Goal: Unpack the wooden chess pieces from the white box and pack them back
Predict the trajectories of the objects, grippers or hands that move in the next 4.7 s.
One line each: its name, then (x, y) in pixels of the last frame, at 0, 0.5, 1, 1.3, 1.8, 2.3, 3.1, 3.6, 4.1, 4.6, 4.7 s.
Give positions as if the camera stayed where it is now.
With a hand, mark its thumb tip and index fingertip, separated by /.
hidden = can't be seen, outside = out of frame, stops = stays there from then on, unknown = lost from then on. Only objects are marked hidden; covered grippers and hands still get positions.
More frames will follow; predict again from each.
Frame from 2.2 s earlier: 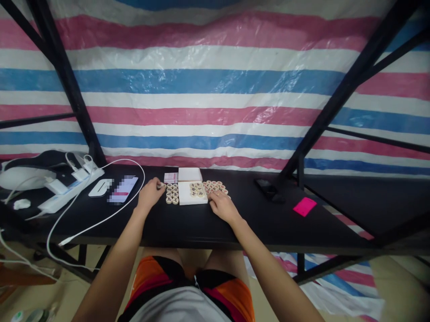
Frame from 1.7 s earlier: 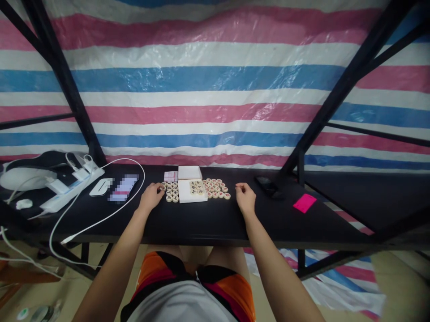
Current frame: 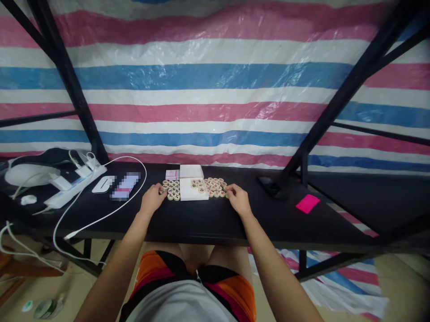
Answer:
round wooden chess piece, dark marking: (202, 190) (202, 190) (202, 190) (199, 190) (163, 193) (162, 195) (167, 194) (163, 196) stops
round wooden chess piece, dark marking: hidden hidden hidden hidden (198, 185) (198, 185) (198, 185) (196, 185) (160, 179) (160, 181) (165, 179)
left hand: (166, 191)/(163, 192) (167, 189)/(168, 190) (188, 194)/(191, 193) (201, 195)/(202, 195) (164, 192)/(164, 191) (163, 196)/(162, 196) (170, 194)/(170, 192) (194, 187)/(196, 186) (162, 180)/(162, 179) (159, 182)/(162, 177) (166, 179)/(169, 175)
right hand: (230, 192)/(226, 191) (199, 199)/(198, 195) (202, 198)/(201, 195) (205, 198)/(203, 200) stops

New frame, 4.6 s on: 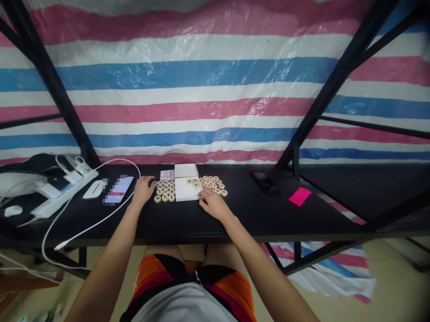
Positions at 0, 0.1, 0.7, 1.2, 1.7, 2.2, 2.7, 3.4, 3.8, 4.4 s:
round wooden chess piece, dark marking: (189, 182) (189, 182) (190, 181) (162, 177) (151, 188) (155, 183) (153, 188) stops
round wooden chess piece, dark marking: (194, 184) (194, 184) (194, 184) (194, 184) (194, 184) (194, 184) (197, 185) (151, 193) stops
left hand: (153, 184)/(156, 178) (160, 181)/(163, 176) (188, 184)/(190, 182) (166, 179)/(165, 179) (152, 187)/(152, 189) (159, 179)/(161, 177) (196, 188)/(197, 187) (154, 194)/(154, 195) (156, 194)/(158, 193) (160, 200)/(159, 195)

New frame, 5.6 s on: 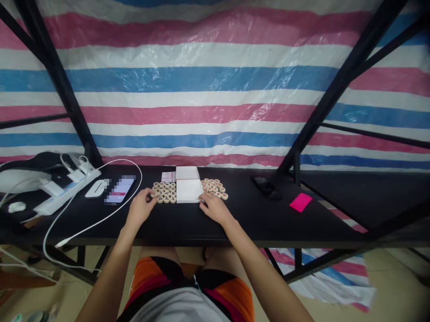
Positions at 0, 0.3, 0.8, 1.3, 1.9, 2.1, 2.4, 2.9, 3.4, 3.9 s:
black smartphone: (263, 185) (263, 185) (263, 185) (263, 183) (263, 185) (263, 185) (263, 185) (263, 194) stops
left hand: (157, 197)/(156, 195) (153, 202)/(153, 201) (153, 203)/(155, 198) (156, 205)/(159, 201) stops
right hand: (202, 202)/(198, 201) (202, 201)/(199, 201) (234, 183)/(235, 177) (270, 184)/(274, 181) (270, 188)/(273, 184) (268, 189)/(271, 184) (260, 185)/(271, 184) (266, 191)/(266, 188) (275, 194)/(267, 191) (271, 195)/(265, 190)

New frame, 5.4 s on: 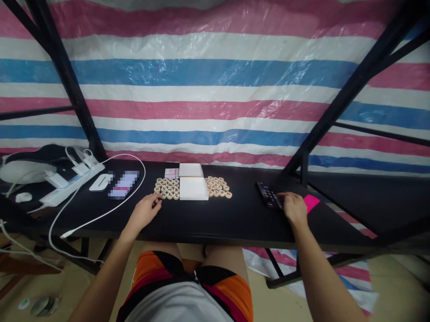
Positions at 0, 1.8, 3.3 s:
right hand: (287, 197)/(277, 195) (278, 188)/(273, 186) unknown

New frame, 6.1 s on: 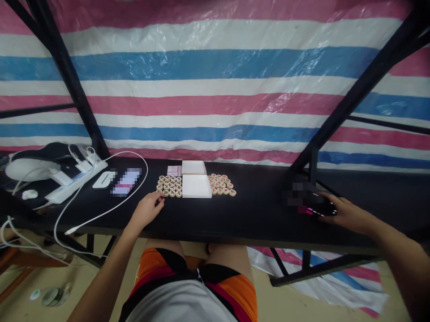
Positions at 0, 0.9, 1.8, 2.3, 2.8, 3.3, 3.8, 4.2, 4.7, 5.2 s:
black smartphone: hidden (330, 206) (330, 206) (330, 206) (330, 206) (330, 206) (330, 206) (330, 206) (305, 198) (318, 203)
round wooden chess piece, red marking: (232, 192) hidden (232, 193) (231, 188) (204, 179) stops

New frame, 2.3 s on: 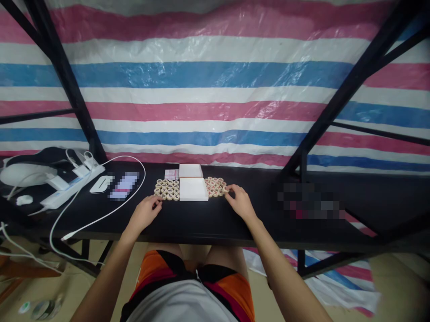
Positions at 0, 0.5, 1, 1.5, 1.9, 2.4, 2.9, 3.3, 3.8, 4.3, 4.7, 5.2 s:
black smartphone: (319, 205) (319, 205) (319, 205) (319, 205) (319, 205) (297, 200) (307, 204) (321, 210) stops
round wooden chess piece, red marking: (227, 191) (201, 183) stops
round wooden chess piece, red marking: hidden hidden hidden hidden (226, 189) (226, 189) (226, 189) (226, 189) (226, 189) (202, 186) stops
left hand: (160, 204)/(163, 201) (160, 204)/(164, 202) (160, 203)/(164, 201) (160, 203)/(163, 202) (160, 203)/(163, 201) (161, 204)/(164, 202) (160, 204)/(164, 202) (161, 203)/(164, 202) (160, 204)/(164, 202) (186, 204)/(190, 199) stops
right hand: (226, 193)/(225, 191) (203, 184)/(201, 184) (202, 181)/(202, 183) (224, 186)/(221, 184) (269, 193)/(280, 176) (302, 212)/(295, 190) unknown

